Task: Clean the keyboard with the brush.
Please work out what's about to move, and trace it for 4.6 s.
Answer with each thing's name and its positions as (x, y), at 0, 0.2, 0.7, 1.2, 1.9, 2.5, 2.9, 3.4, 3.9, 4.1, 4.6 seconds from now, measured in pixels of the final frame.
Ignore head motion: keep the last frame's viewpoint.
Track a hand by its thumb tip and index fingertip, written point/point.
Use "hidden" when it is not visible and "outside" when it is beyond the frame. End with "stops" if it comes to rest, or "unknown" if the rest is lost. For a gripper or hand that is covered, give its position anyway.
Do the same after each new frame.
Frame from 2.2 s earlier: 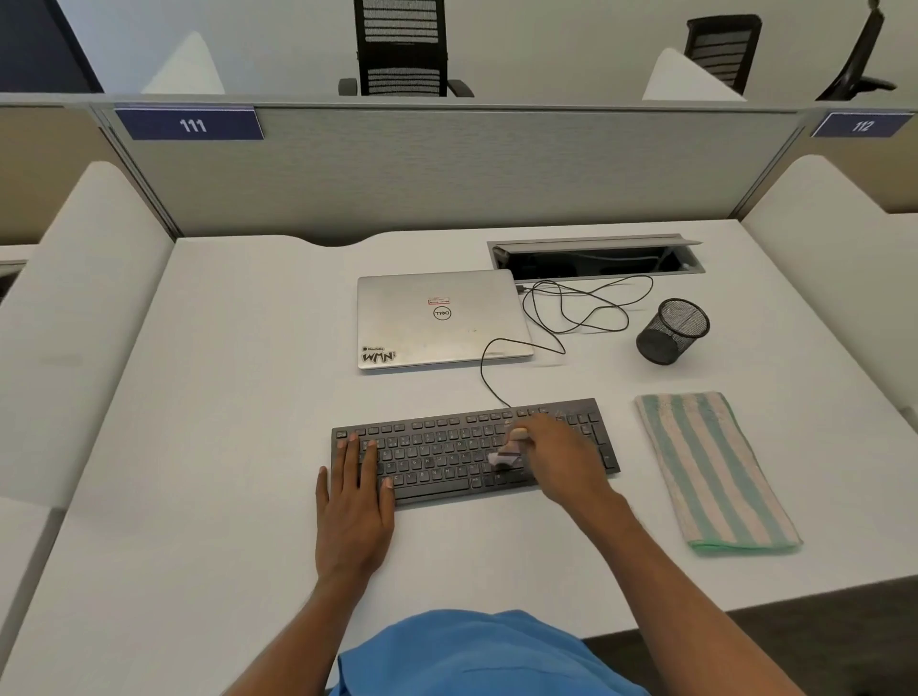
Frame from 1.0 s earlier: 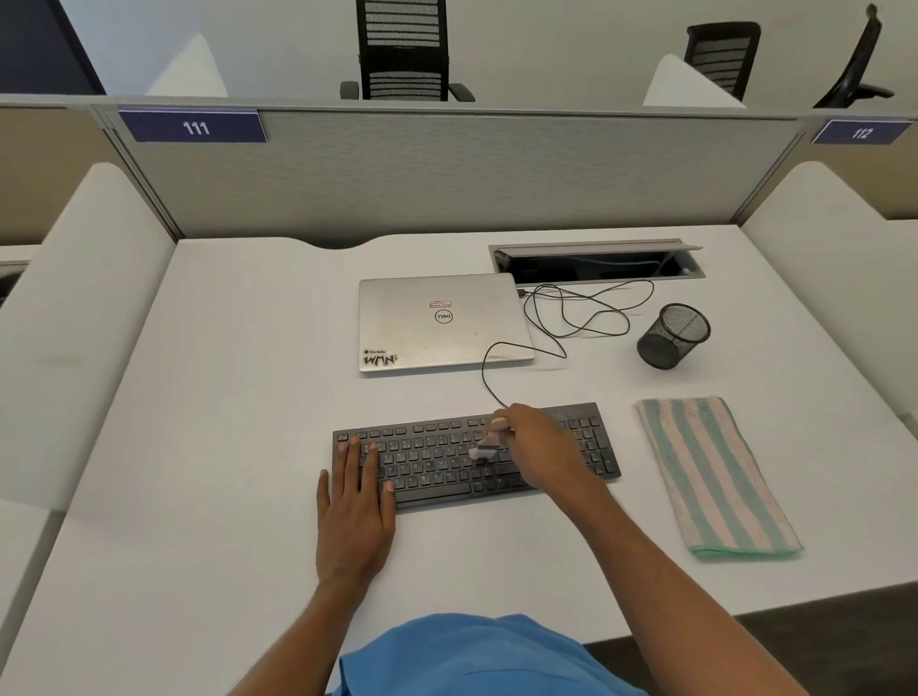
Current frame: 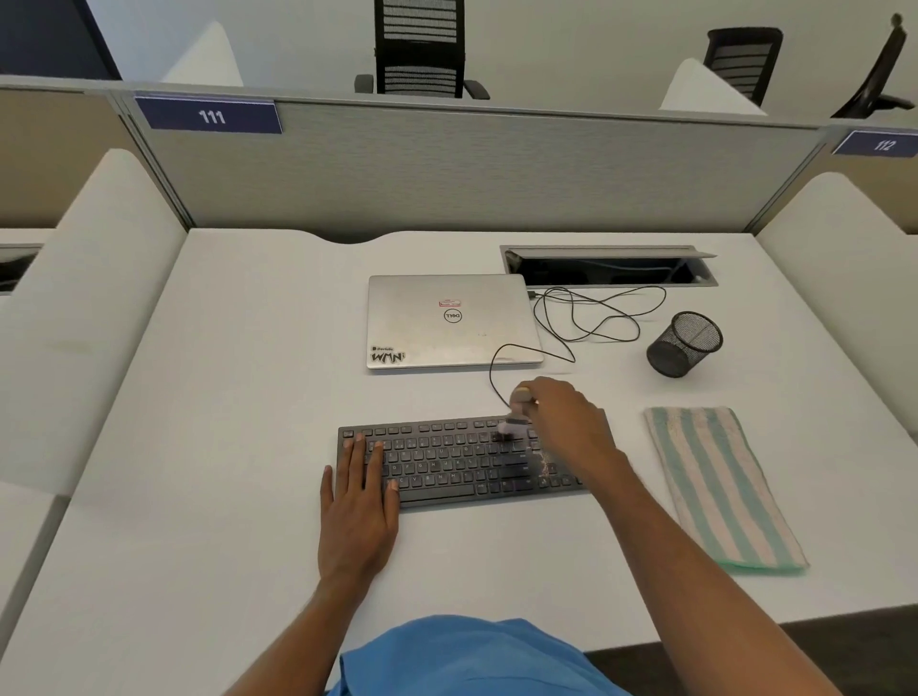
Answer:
small cleaning brush: (515, 419) (499, 429) (476, 414) (497, 410) (495, 415) (494, 403) (522, 405) (527, 408) (511, 411) (510, 401) (529, 411)
right hand: (529, 405)/(521, 413) (520, 418)/(510, 429) (493, 403)/(483, 411) (515, 400)/(506, 410) (514, 406)/(505, 416) (509, 390)/(504, 403) (535, 394)/(523, 401) (541, 396)/(534, 406) (520, 389)/(523, 412) (519, 386)/(522, 411) (546, 389)/(547, 413)

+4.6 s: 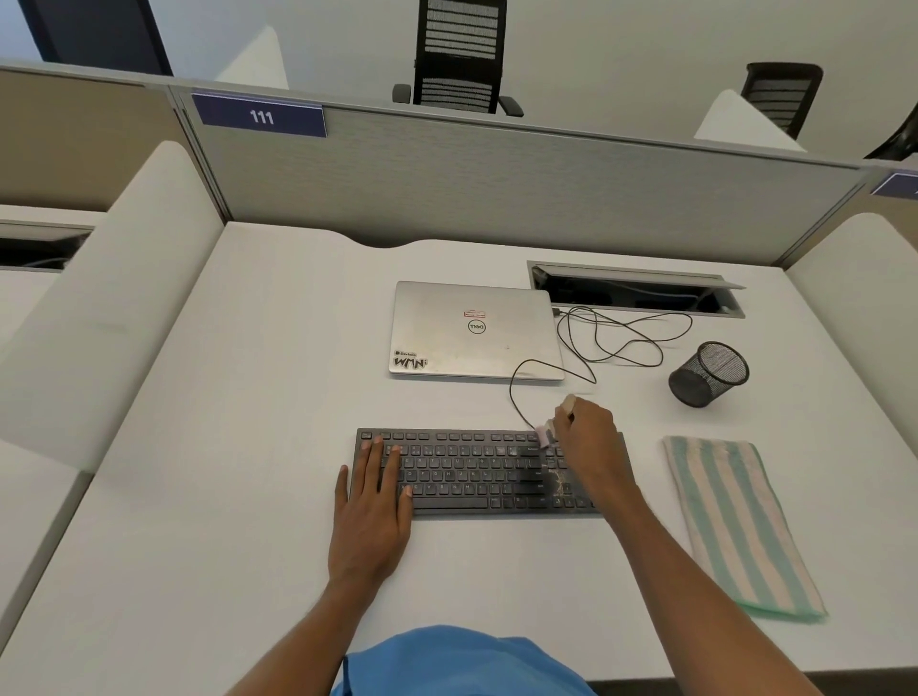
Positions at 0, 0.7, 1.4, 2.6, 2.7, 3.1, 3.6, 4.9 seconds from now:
small cleaning brush: (551, 429) (554, 471) (555, 472) (567, 492) (566, 499) (571, 429) (581, 432) (586, 413)
right hand: (569, 409)/(568, 433) (569, 441)/(571, 465) (574, 438)/(573, 476) (589, 472)/(588, 504) (588, 480)/(590, 507) (580, 422)/(570, 428) (592, 426)/(583, 434) (593, 395)/(588, 410)

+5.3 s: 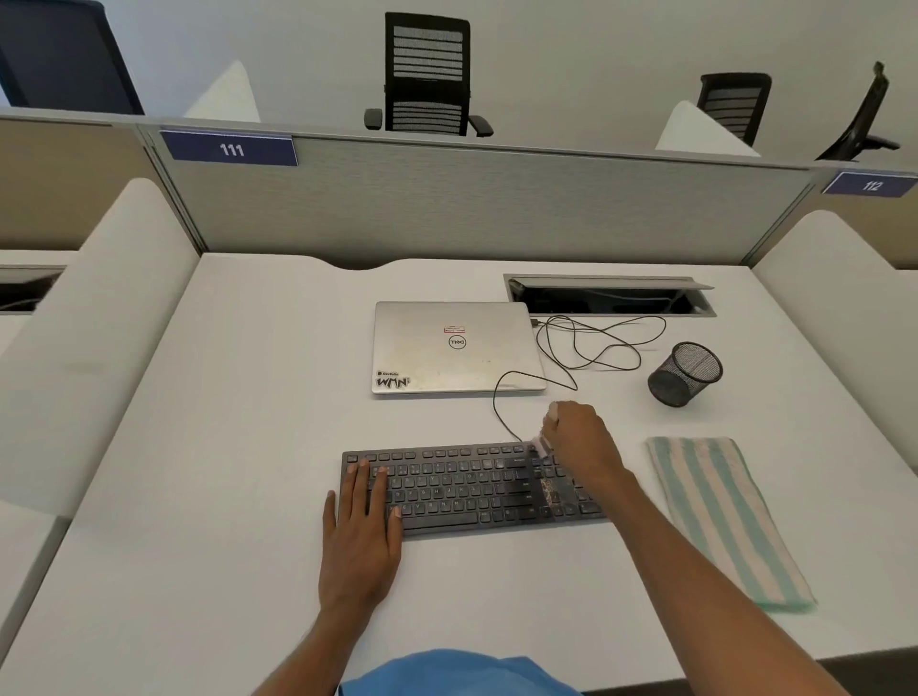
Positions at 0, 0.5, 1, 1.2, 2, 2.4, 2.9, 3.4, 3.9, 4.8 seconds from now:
small cleaning brush: (544, 439) (555, 442) (561, 427) (560, 439) (560, 452) (561, 452) (550, 447) (545, 449) (550, 457) (552, 452)
right hand: (553, 419)/(555, 440) (564, 411)/(568, 429) (572, 410)/(573, 430) (573, 419)/(576, 436) (571, 429)/(573, 448) (571, 427)/(574, 447) (561, 427)/(563, 448) (557, 427)/(560, 446) (564, 436)/(566, 456) (554, 439)/(546, 445)

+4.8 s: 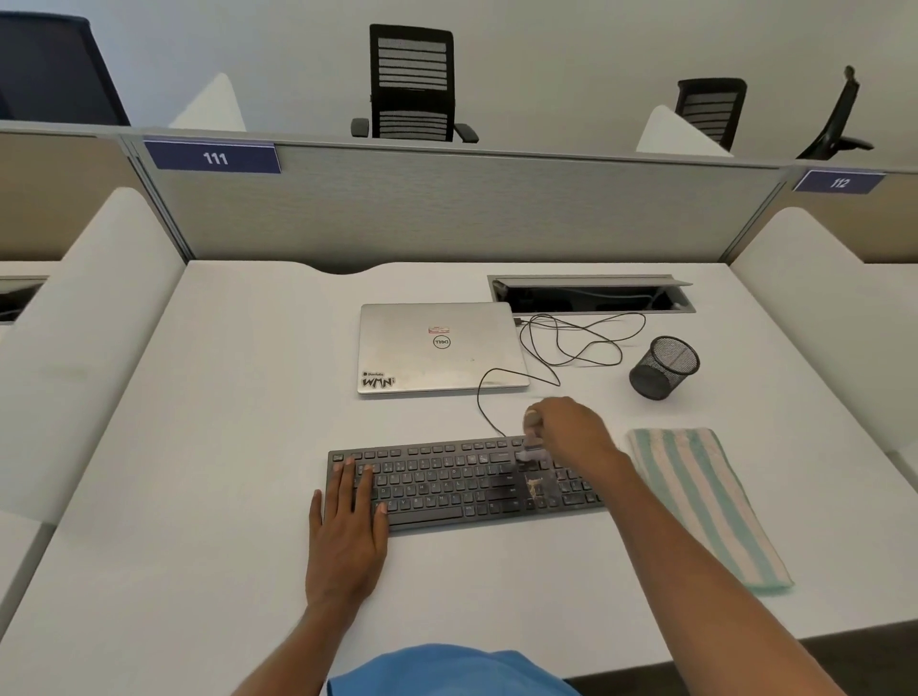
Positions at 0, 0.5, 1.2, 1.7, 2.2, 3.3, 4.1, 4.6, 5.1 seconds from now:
small cleaning brush: (532, 445) (555, 446) (524, 454) (536, 439) (532, 464) (540, 442) (559, 461) (556, 468) (551, 456)
right hand: (534, 432)/(526, 438) (565, 439)/(557, 450) (535, 446)/(530, 454) (546, 419)/(552, 435) (540, 423)/(545, 443) (552, 419)/(555, 441) (568, 425)/(572, 445) (563, 428)/(565, 448) (561, 421)/(566, 439)

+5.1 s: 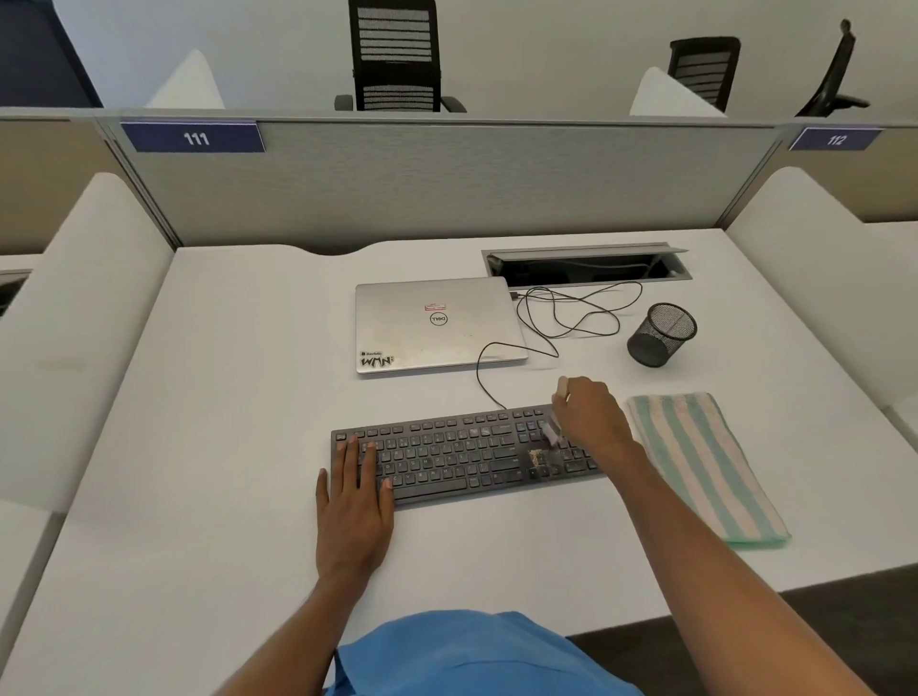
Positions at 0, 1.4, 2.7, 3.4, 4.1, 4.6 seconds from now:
small cleaning brush: (552, 425) (533, 435) (553, 447) (558, 428) (544, 446) (545, 443)
right hand: (561, 391)/(567, 408) (549, 407)/(550, 427) (572, 441)/(561, 446) (572, 425)/(561, 428) (557, 444)/(547, 447) (558, 429)/(549, 435)

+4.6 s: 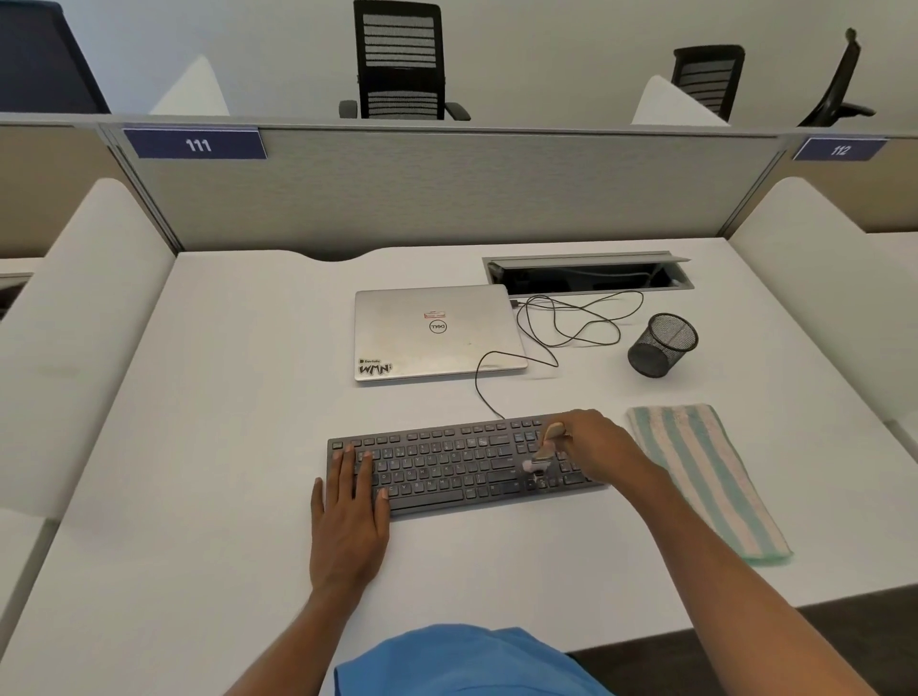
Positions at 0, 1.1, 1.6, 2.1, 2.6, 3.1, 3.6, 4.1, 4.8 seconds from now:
small cleaning brush: (542, 455) (541, 455) (539, 466) (542, 469) (523, 464) (521, 464) (529, 464) (536, 462) (536, 482)
right hand: (555, 441)/(546, 446) (554, 446)/(547, 449) (551, 439)/(553, 466) (554, 450)/(558, 475) (532, 449)/(526, 461) (530, 446)/(522, 452) (541, 455)/(535, 458) (542, 440)/(535, 441) (551, 472)/(543, 486)

